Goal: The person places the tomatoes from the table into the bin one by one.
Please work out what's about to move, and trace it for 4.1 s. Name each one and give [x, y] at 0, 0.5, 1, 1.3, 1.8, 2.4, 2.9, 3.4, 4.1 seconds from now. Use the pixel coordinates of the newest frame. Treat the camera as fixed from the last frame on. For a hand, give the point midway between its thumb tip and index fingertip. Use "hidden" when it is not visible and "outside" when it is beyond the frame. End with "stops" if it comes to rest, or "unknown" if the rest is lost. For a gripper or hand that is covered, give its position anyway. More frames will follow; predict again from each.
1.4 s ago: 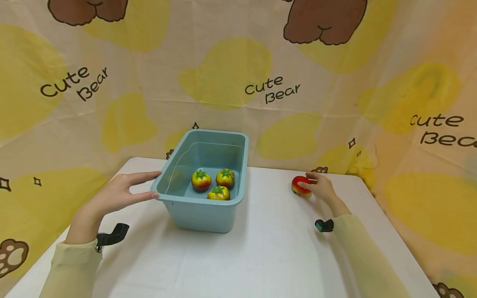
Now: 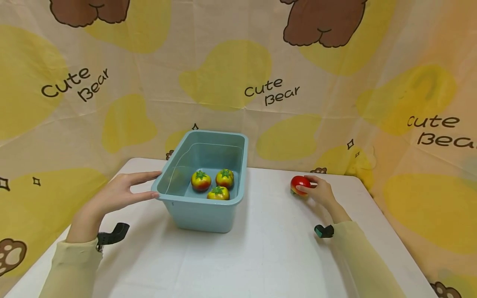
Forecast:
red tomato: [300, 186] [301, 182] [299, 178] [297, 173] [292, 165] [282, 154] [269, 147] [252, 142] [235, 137]
right hand: [299, 181] [300, 178] [298, 173] [295, 170] [289, 161] [280, 152] [267, 145] [249, 139] [231, 133]

